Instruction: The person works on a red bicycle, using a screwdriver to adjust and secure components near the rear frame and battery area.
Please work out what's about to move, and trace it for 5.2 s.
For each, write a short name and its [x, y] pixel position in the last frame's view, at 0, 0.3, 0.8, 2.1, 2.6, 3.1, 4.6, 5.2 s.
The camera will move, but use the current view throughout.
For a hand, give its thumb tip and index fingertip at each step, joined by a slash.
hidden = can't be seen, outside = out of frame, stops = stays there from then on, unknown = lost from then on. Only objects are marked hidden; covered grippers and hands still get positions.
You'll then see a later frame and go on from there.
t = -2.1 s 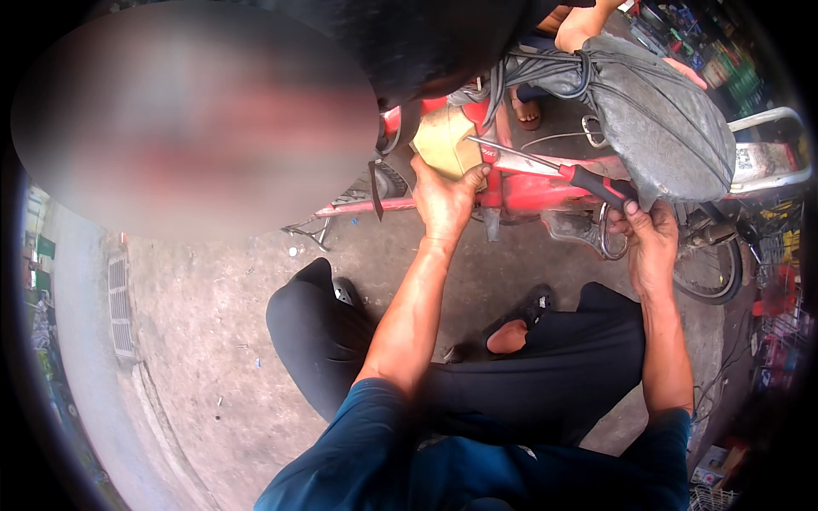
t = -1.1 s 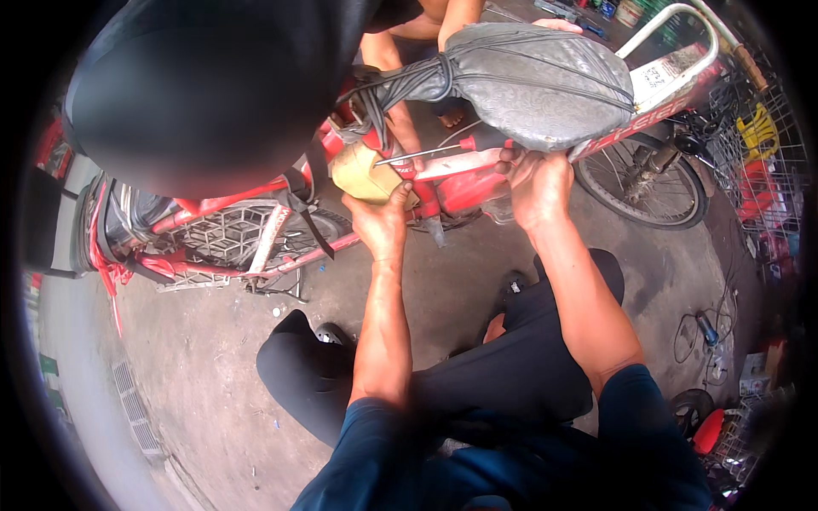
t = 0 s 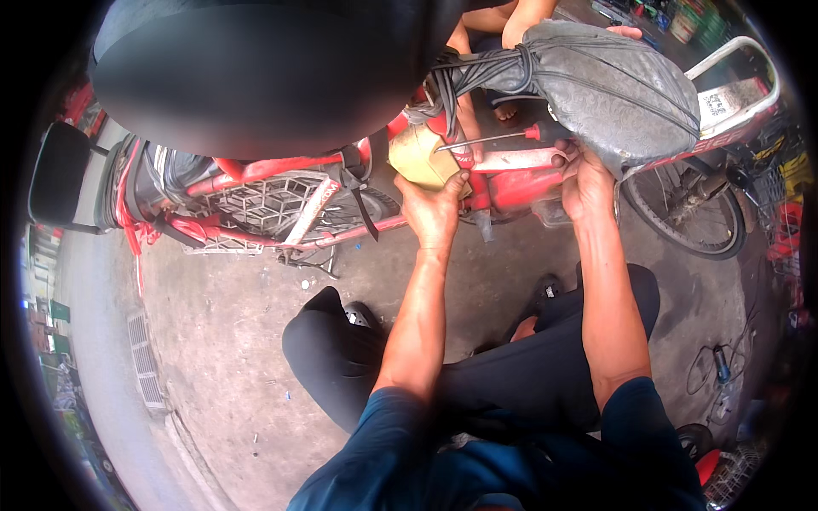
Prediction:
red and black screwdriver: [530, 133] [531, 132] [531, 125] [512, 133] [519, 129] [527, 135] [519, 126] [523, 133]
right hand: [583, 128]/[576, 125] [588, 120]/[579, 119] [583, 123]/[574, 113] [524, 129]/[513, 125] [538, 124]/[526, 113] [560, 120]/[538, 107] [528, 117]/[514, 119] [536, 113]/[522, 109]

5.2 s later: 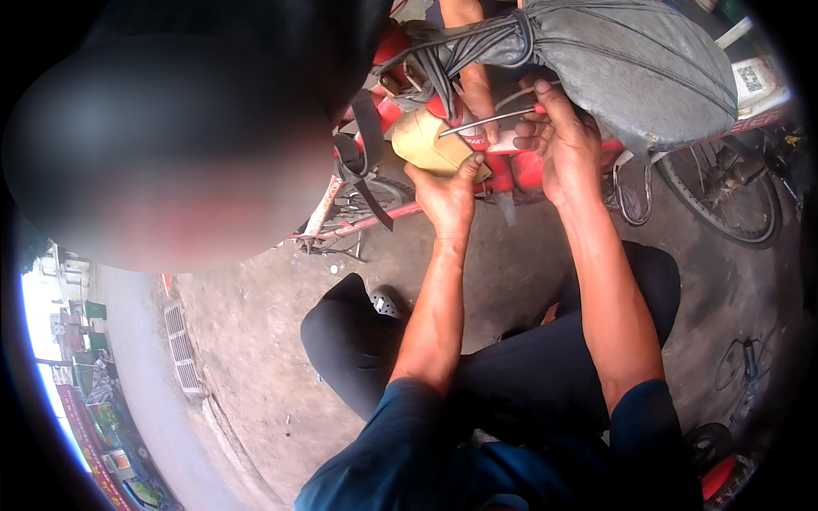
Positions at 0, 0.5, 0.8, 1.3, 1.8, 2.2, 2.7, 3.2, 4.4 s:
left hand: [480, 154]/[423, 151] [483, 155]/[427, 153] [484, 153]/[429, 153] [481, 155]/[428, 154] [481, 153]/[427, 154] [477, 164]/[423, 158] [491, 112]/[506, 113] [487, 106]/[505, 105] [487, 105]/[508, 112]
right hand: [547, 87]/[534, 83] [561, 92]/[538, 80] [543, 84]/[532, 84] [555, 93]/[532, 86] [535, 82]/[537, 102] [537, 84]/[541, 114] [537, 82]/[541, 113] [611, 97]/[600, 88] [609, 105]/[600, 89]

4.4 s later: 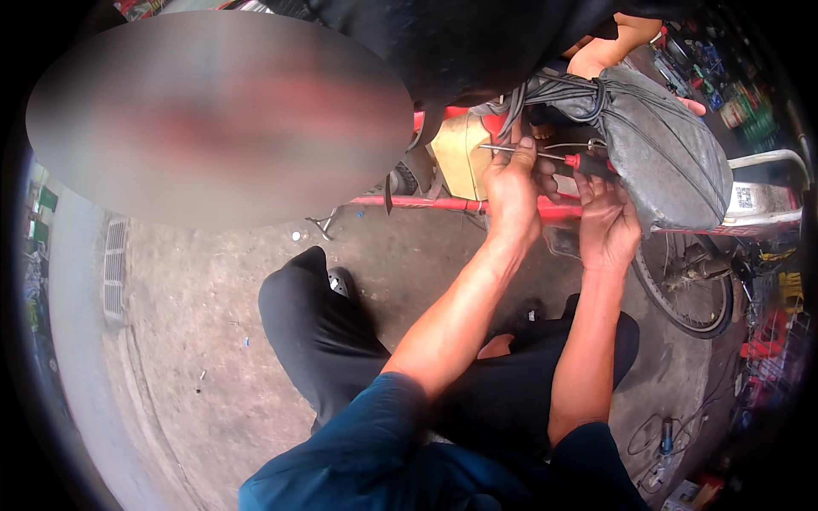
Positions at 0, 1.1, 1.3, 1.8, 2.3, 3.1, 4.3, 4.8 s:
red and black screwdriver: [570, 160] [568, 165] [569, 165] [558, 161] [562, 154] [561, 149] [541, 221] [549, 218]
left hand: [526, 137]/[538, 150] [468, 173]/[433, 136] [481, 169]/[442, 136] [548, 154]/[554, 162] [552, 147]/[555, 151] [553, 138]/[560, 145] [451, 188]/[445, 165] [480, 218]/[486, 222]
right hand: [621, 177]/[618, 162] [609, 171]/[605, 162] [621, 174]/[610, 163] [605, 169]/[592, 161] [636, 182]/[631, 159] [614, 165]/[608, 154] [583, 222]/[588, 217] [586, 230]/[590, 224]

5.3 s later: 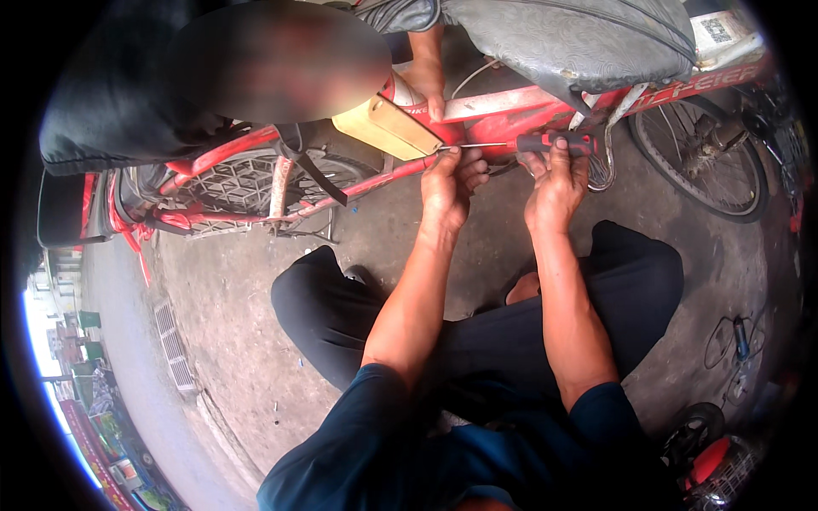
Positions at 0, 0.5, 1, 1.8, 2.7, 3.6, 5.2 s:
red and black screwdriver: [515, 144] [512, 141] [512, 138] [507, 159] [509, 145] [508, 141] [521, 153]
left hand: [454, 149]/[466, 147] [452, 145]/[462, 143] [455, 142]/[466, 141] [469, 146]/[482, 149] [496, 139]/[502, 142] [497, 132]/[502, 136] [429, 169]/[407, 146]
right hand: [561, 140]/[566, 133] [557, 137]/[563, 129] [557, 128]/[559, 125] [567, 170]/[558, 164] [560, 136]/[561, 137] [574, 146]/[579, 139] [577, 156]/[572, 149]

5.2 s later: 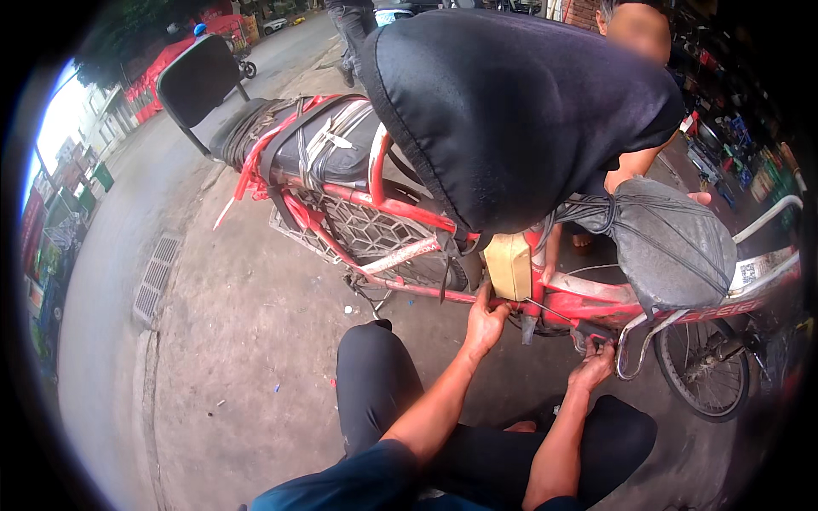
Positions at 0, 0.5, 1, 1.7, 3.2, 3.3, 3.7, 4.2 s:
left hand: [508, 306]/[499, 279] [513, 302]/[496, 273] [512, 301]/[491, 269] [515, 300]/[495, 270] [506, 300]/[495, 265] [505, 301]/[495, 266] [506, 299]/[494, 265] [498, 303]/[482, 281]
right hand: [613, 340]/[611, 333] [614, 330]/[613, 325] [614, 321]/[618, 323] [618, 321]/[617, 321] [616, 326]/[618, 327] [616, 330]/[618, 329] [620, 317]/[621, 320] [611, 328]/[613, 327]

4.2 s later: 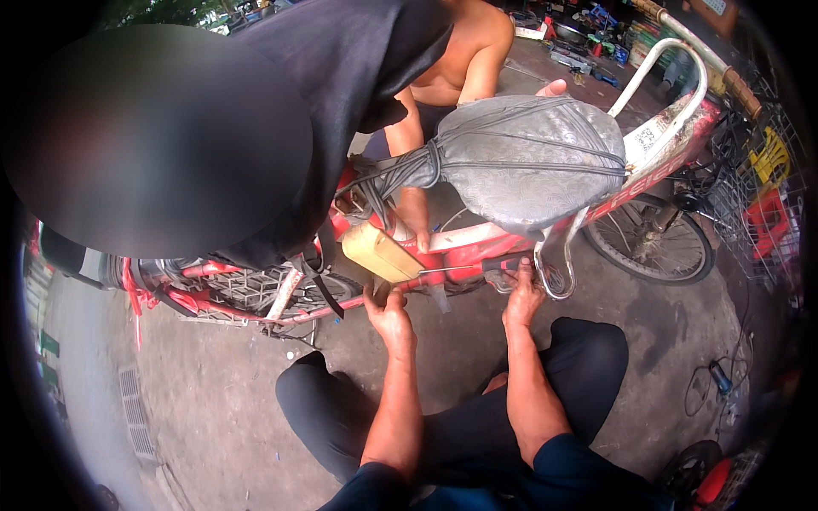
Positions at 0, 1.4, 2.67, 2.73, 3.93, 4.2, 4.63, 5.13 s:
left hand: [400, 291]/[377, 277] [485, 258]/[486, 260] [486, 249]/[482, 251] [485, 246]/[482, 250] [348, 255]/[361, 235] [341, 259]/[358, 236] [342, 262]/[359, 237] [357, 263]/[369, 243]
right hand: [526, 259]/[529, 257] [529, 259]/[532, 257] [536, 252]/[533, 247] [538, 256]/[530, 247] [537, 243]/[535, 243] [533, 249]/[528, 249] [522, 244]/[517, 254] [528, 246]/[527, 244]

